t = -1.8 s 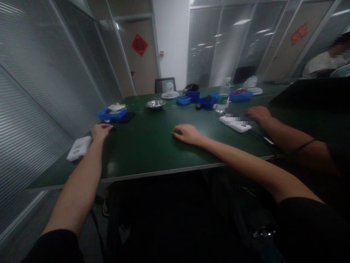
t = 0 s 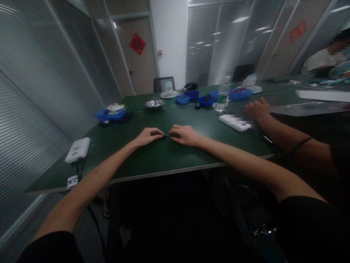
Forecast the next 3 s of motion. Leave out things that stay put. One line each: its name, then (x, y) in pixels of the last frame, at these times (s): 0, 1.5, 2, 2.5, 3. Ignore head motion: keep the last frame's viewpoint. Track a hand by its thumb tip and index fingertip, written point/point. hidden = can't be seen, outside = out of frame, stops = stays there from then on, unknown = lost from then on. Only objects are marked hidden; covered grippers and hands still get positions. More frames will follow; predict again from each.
small black plastic part: (164, 137) (165, 136) (166, 136) (161, 135) (114, 129)
thin dark screwdriver: (173, 134) (171, 132) (175, 131) (178, 129) (179, 130)
left hand: (162, 137)/(164, 136) (165, 138)/(167, 133) (165, 138)/(167, 137) (159, 136)/(163, 134) (113, 131)/(113, 128)
right hand: (172, 139)/(169, 135) (170, 135)/(167, 133) (173, 134)/(172, 130) (177, 131)/(177, 130) (176, 131)/(177, 130)

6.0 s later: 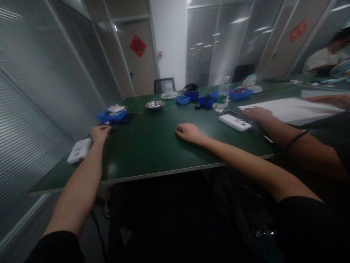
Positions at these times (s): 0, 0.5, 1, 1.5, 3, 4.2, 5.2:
small black plastic part: (113, 131) (114, 131) (115, 131) (156, 133) (166, 137) (151, 129) (121, 129)
thin dark screwdriver: (179, 131) (179, 131) (179, 131) (173, 134) (170, 135) (178, 131) (178, 131)
left hand: (111, 128)/(109, 128) (113, 131)/(111, 130) (115, 133)/(114, 132) (154, 134)/(156, 132) (163, 138)/(166, 137) (149, 131)/(151, 129) (118, 132)/(120, 128)
right hand: (177, 132)/(177, 131) (177, 133)/(177, 131) (177, 133)/(177, 131) (172, 137)/(170, 135) (171, 139)/(167, 135) (177, 133)/(176, 131) (177, 133)/(176, 132)

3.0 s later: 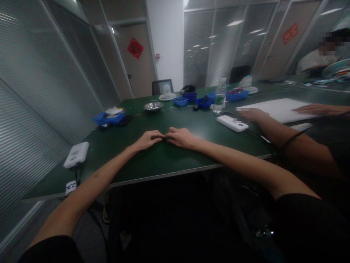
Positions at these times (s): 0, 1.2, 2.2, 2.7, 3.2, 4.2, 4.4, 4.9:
small black plastic part: (164, 139) (149, 131) (119, 131) stops
thin dark screwdriver: (169, 137) (176, 132) stops
left hand: (162, 140)/(165, 138) (147, 133)/(150, 131) (116, 135)/(118, 131) (110, 134)/(109, 131) (109, 129)/(111, 127) (118, 133)/(117, 130) stops
right hand: (169, 141)/(165, 137) (175, 135)/(174, 133) stops

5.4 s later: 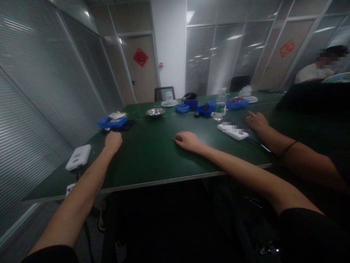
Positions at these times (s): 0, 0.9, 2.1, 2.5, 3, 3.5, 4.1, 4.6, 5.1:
small black plastic part: (134, 138) (164, 142) (164, 143) (164, 142) (165, 142) (164, 143) (163, 143) (161, 142) (109, 137)
thin dark screwdriver: (178, 139) (174, 141) (173, 142) (174, 141) (172, 141) (172, 142) (171, 144) (174, 143) (175, 142)
right hand: (177, 141)/(176, 139) (173, 145)/(171, 142) (172, 145)/(170, 142) (172, 145)/(169, 142) (171, 146)/(167, 142) (170, 145)/(167, 143) (170, 148)/(166, 146) (172, 145)/(170, 143) (173, 144)/(171, 143)

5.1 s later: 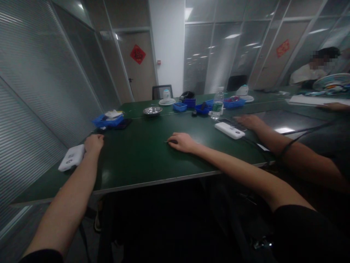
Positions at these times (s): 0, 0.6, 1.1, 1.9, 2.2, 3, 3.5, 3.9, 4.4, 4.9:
small black plastic part: (104, 137) (105, 138) (104, 138) (105, 137) (123, 135) (160, 144) stops
left hand: (104, 137)/(103, 138) (103, 136)/(102, 136) (105, 137)/(103, 138) (106, 140)/(105, 138) (121, 137)/(122, 135) (158, 146)/(162, 142) (160, 147)/(164, 141) (160, 147)/(163, 135) stops

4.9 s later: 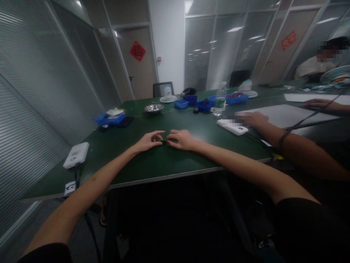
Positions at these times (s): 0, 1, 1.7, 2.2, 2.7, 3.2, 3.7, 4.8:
small black plastic part: (164, 142) (116, 135) (112, 135) (112, 135) (113, 136) (139, 134) (164, 142) (163, 143)
left hand: (163, 144)/(165, 132) (114, 137)/(114, 134) (108, 133)/(106, 133) (113, 134)/(112, 133) (113, 135)/(111, 134) (139, 135)/(139, 133) (162, 144)/(163, 141) (162, 144)/(164, 136)
right hand: (169, 143)/(167, 141) (172, 136)/(169, 134) (172, 137)/(170, 135) (172, 138)/(169, 135) (172, 138)/(169, 136) (171, 139)/(169, 137) (172, 141)/(169, 139) (172, 137)/(170, 135)

